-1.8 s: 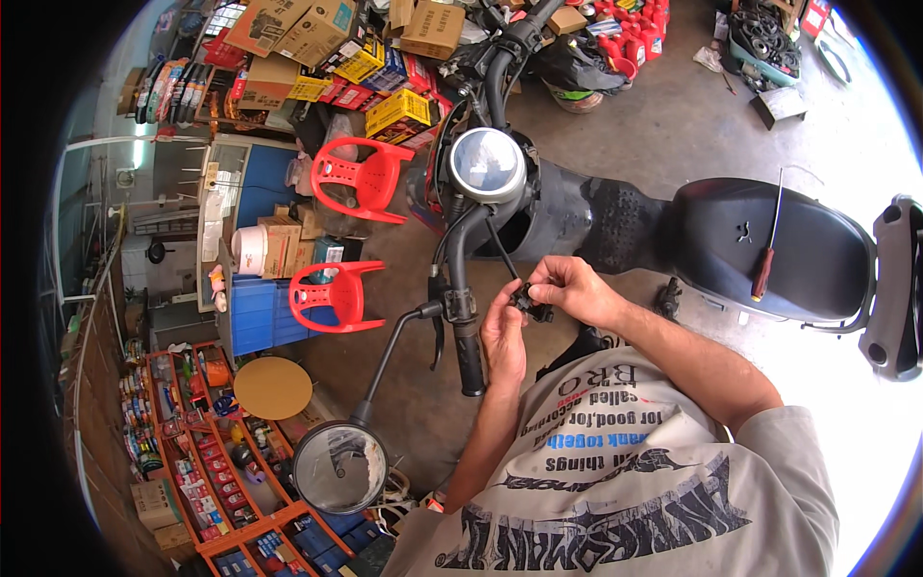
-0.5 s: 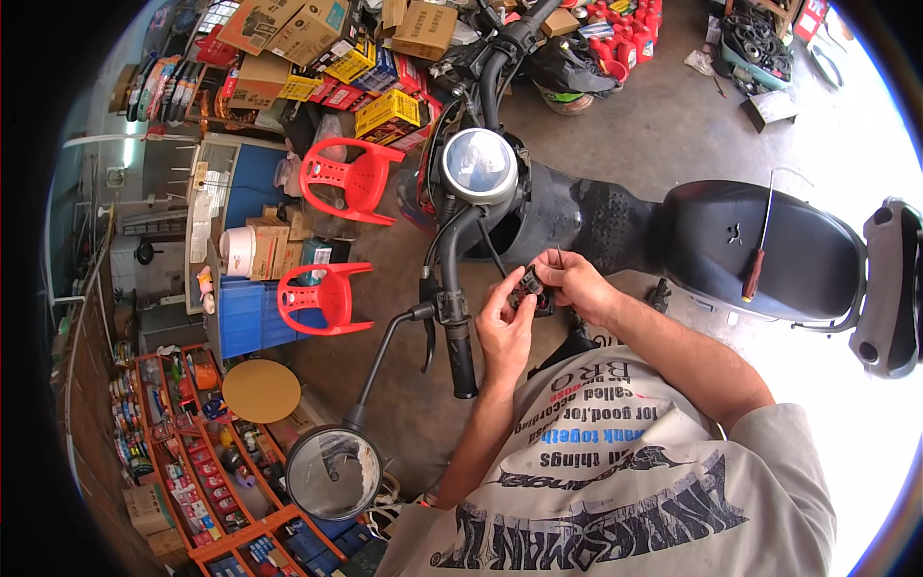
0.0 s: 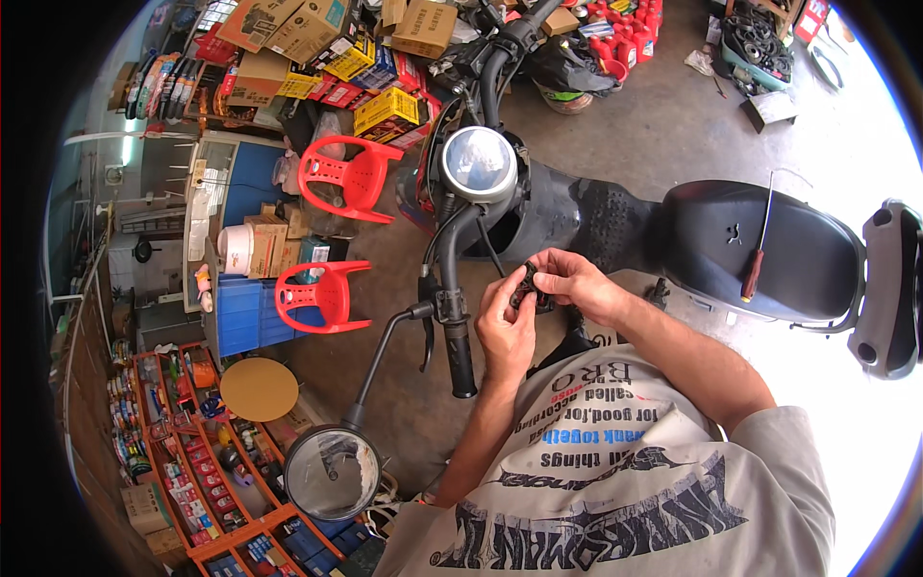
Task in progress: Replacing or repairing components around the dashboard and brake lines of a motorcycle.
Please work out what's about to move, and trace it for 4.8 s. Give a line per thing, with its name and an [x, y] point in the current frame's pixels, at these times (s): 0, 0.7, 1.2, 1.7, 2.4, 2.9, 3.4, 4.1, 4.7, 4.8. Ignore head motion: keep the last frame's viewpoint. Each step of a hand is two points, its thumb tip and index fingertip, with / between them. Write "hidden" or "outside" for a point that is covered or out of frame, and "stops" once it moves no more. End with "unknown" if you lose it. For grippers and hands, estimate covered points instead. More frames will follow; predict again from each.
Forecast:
left hand: [531, 296]/[523, 269] [526, 292]/[524, 269] [524, 292]/[512, 268] [537, 288]/[517, 257] [539, 285]/[519, 252] [539, 287]/[521, 254] [538, 290]/[523, 262] [531, 288]/[524, 271] [504, 284]/[513, 269] [503, 284]/[512, 267]
right hand: [535, 276]/[527, 269] [538, 285]/[525, 270] [538, 267]/[533, 270] [544, 262]/[535, 261] [546, 263]/[531, 262] [549, 261]/[540, 257] [545, 254]/[540, 254] [541, 261]/[535, 257] [536, 277]/[526, 269] [534, 280]/[525, 271]

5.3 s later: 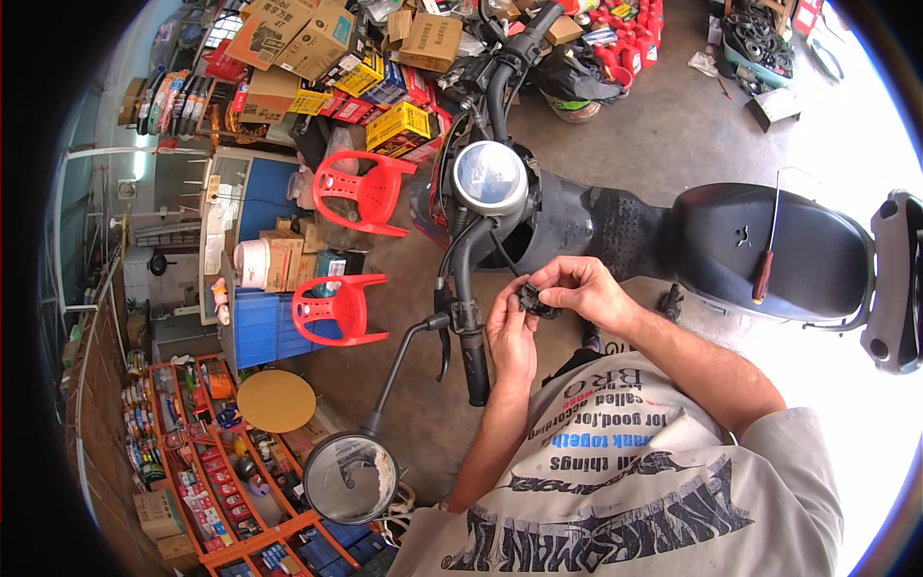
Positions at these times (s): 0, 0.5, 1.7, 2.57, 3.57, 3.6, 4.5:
black wired handlebar switch assembly: [535, 300] [536, 299] [546, 288] stops
left hand: [514, 294]/[525, 277] [513, 293]/[525, 277] [531, 290]/[529, 274] [536, 271]/[531, 263] [526, 271]/[528, 259] [526, 271]/[528, 259] [540, 281]/[530, 256]
right hand: [544, 294]/[535, 283] [545, 290]/[536, 280] [551, 269]/[547, 271] [551, 272]/[551, 270] [553, 262]/[550, 271] [553, 262]/[550, 271] [555, 274]/[549, 267]

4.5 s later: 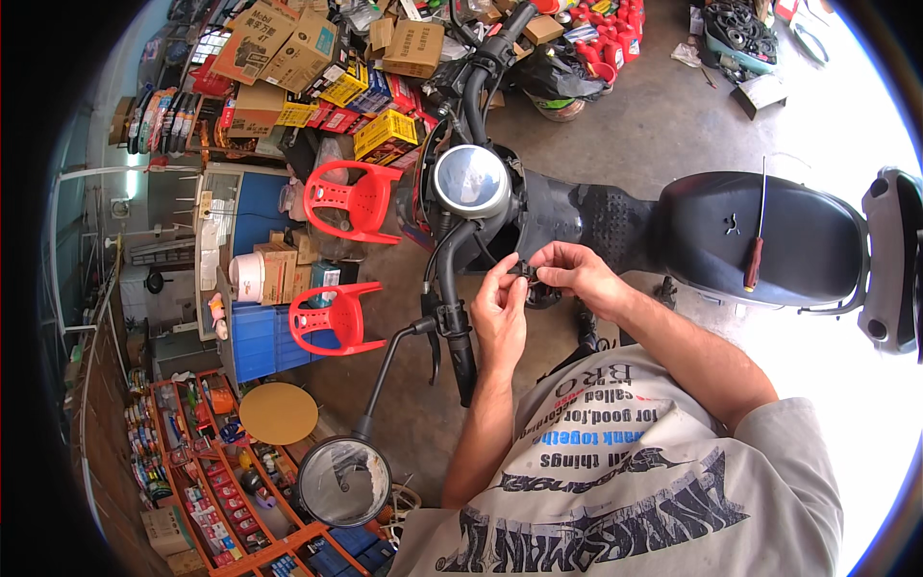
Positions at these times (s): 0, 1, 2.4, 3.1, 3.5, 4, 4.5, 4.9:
left hand: [525, 280]/[514, 256] [525, 295]/[515, 272] [527, 305]/[515, 293] [528, 304]/[515, 290] [529, 305]/[514, 289] [530, 305]/[517, 292] [522, 296]/[508, 277] [520, 294]/[509, 275]
right hand: [540, 272]/[534, 265] [538, 282]/[529, 274] [533, 307]/[533, 279] [536, 303]/[534, 280] [537, 302]/[535, 281] [536, 302]/[536, 283] [536, 291]/[528, 277] [528, 279]/[526, 277]

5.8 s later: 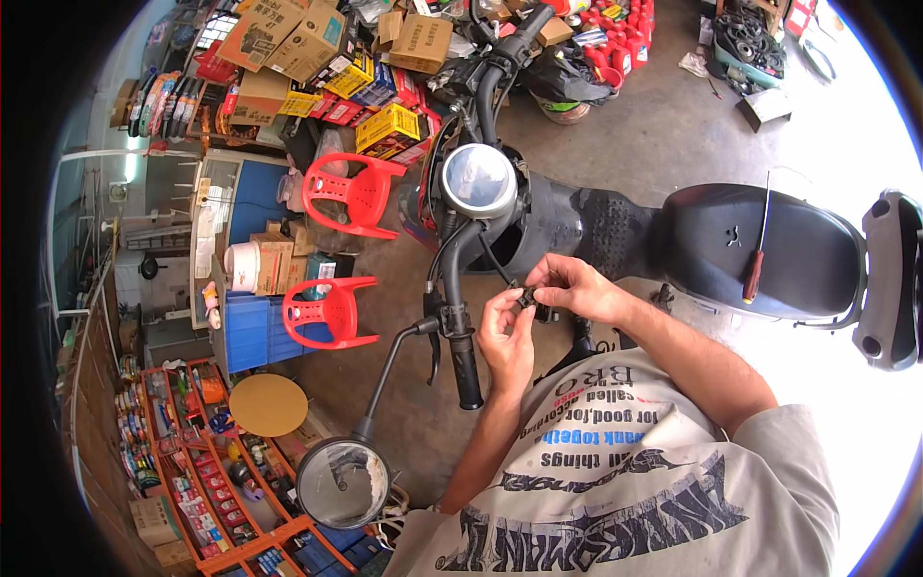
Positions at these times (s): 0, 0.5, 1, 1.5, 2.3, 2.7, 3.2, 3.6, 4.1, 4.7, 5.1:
right hand: [537, 295]/[532, 288] [542, 298]/[543, 289] [548, 296]/[551, 290] [548, 297]/[552, 291] [557, 300]/[554, 289] [543, 315]/[546, 300] [540, 325]/[542, 305] [540, 321]/[541, 303] [541, 318]/[544, 305] [540, 308]/[542, 300] [543, 302]/[545, 294]

